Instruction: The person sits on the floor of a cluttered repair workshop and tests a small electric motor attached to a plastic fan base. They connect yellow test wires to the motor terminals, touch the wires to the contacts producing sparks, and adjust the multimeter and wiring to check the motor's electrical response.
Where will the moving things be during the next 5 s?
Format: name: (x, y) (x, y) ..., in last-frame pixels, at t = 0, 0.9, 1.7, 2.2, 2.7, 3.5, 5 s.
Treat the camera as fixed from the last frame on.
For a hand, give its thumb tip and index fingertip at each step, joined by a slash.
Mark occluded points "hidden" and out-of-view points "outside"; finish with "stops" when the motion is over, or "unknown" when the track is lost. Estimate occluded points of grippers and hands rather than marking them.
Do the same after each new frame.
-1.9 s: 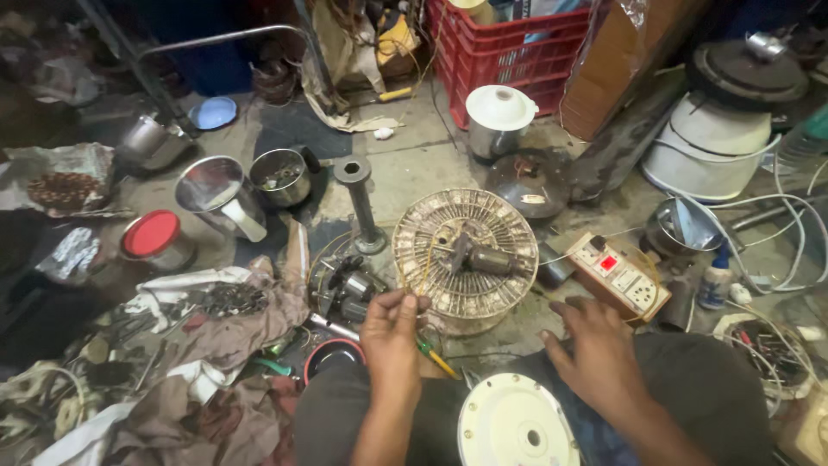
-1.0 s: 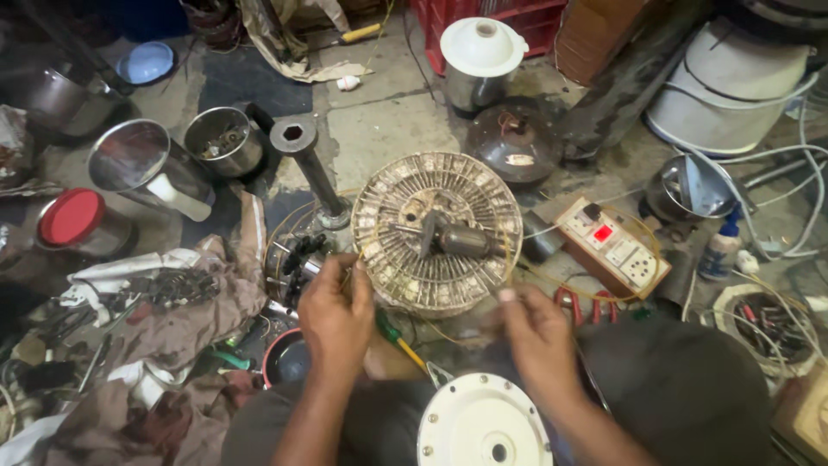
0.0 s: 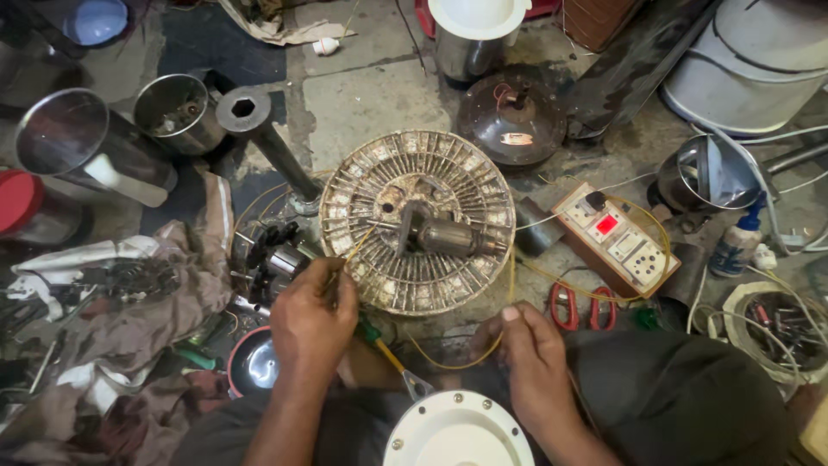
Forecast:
yellow test wire: (336, 268) (336, 276) (339, 272) (434, 304) (444, 302) (456, 305) (457, 299)
yellow test wire: (507, 313) (549, 269) (524, 307) (549, 295) (537, 294) (522, 320) (514, 324)
left hand: (345, 273)/(340, 263) (345, 274)/(340, 265) (348, 274)/(342, 268) (436, 317)/(435, 300) (454, 309)/(445, 308) (468, 304)/(449, 314) (464, 301)/(447, 315)
right hand: (508, 312)/(491, 334) (548, 260)/(556, 240) (508, 299)/(513, 289) (540, 288)/(546, 274) (530, 283)/(532, 269) (510, 317)/(518, 301) (500, 327)/(510, 309)

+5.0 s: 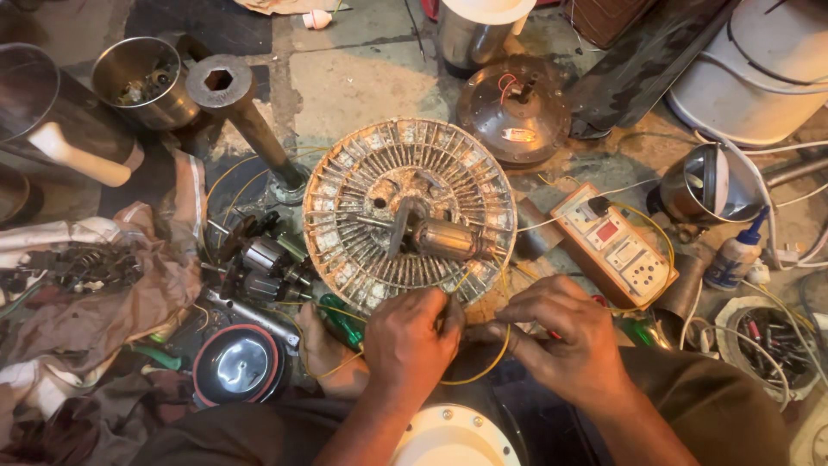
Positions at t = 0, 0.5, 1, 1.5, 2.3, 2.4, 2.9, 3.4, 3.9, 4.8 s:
yellow test wire: (507, 331) (507, 334) (497, 335) (496, 335) (496, 335) (497, 336) (497, 335) (484, 338) (492, 333) (490, 335)
right hand: (492, 334)/(505, 316) (491, 336)/(504, 318) (485, 336)/(493, 320) (484, 336)/(493, 323) (483, 337)/(493, 324) (483, 338)/(492, 325) (484, 338)/(492, 325) (475, 340)/(480, 325) (479, 335)/(488, 322) (480, 339)/(487, 326)

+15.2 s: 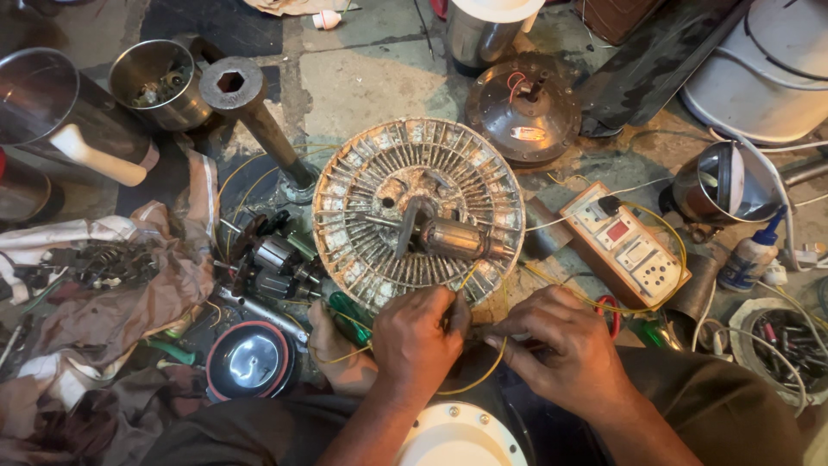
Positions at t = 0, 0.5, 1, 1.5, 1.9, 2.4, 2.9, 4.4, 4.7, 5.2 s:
metal motor armature: (446, 237) (446, 237) (446, 237) (446, 237) (457, 230) (441, 211) (455, 218) (444, 232) stops
yellow test wire: (457, 294) (455, 294) (456, 295) (354, 310) (170, 272) (204, 260) (211, 258) (189, 272) (195, 271) (202, 269)
yellow test wire: (505, 342) (513, 347) (508, 334) (394, 299) (230, 265) (264, 262) (264, 265) (244, 283) (248, 281) (252, 277)
left hand: (461, 299)/(443, 314) (462, 300)/(444, 315) (462, 302)/(445, 311) (361, 323)/(369, 328) (182, 281)/(193, 289) (212, 270)/(221, 280) (216, 264)/(222, 273) (192, 279)/(195, 286) (197, 278)/(201, 291) (200, 277)/(208, 287)
right hand: (493, 347)/(500, 332) (502, 343)/(510, 330) (501, 332)/(510, 319) (396, 352)/(387, 325) (484, 239)/(494, 188) (438, 235)/(442, 200) (455, 217)/(448, 184) (507, 314)/(489, 280) (522, 319)/(503, 296) (523, 323)/(489, 277)

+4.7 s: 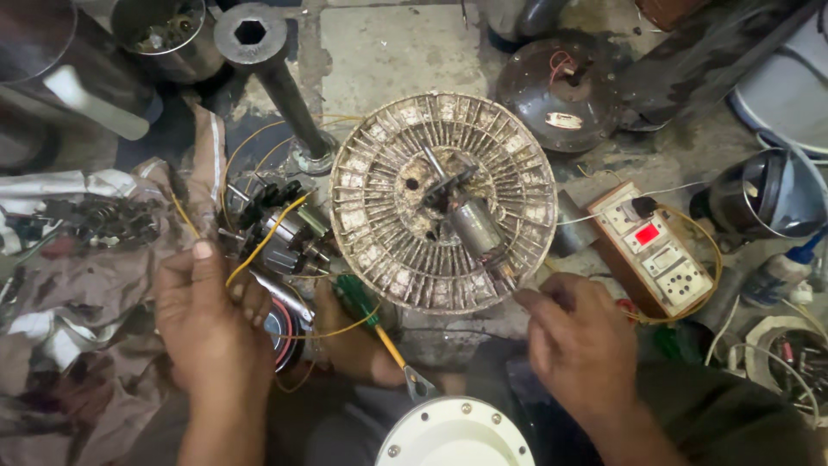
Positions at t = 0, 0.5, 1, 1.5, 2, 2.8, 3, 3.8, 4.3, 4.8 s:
yellow test wire: (198, 239) (206, 238) (207, 239) (204, 236) (211, 215) (220, 216) (220, 223) (436, 319) (432, 280) (443, 285)
yellow test wire: (254, 254) (259, 250) (259, 253) (258, 249) (257, 221) (268, 220) (268, 225) (484, 333) (608, 226) (576, 252)
left hand: (200, 247)/(204, 260) (204, 246)/(211, 257) (208, 245)/(212, 256) (206, 245)/(210, 255) (213, 220)/(212, 231) (225, 223)/(229, 233) (224, 231)/(229, 244) (445, 332)/(439, 333) (435, 289)/(421, 292) (446, 293)/(429, 301)
right hand: (536, 317)/(519, 291) (535, 320)/(506, 271) (539, 300)/(534, 262) (612, 343)/(612, 322) outside outside (819, 445)/outside (470, 355)/(456, 349) (622, 236)/(609, 246) (589, 258)/(605, 289)

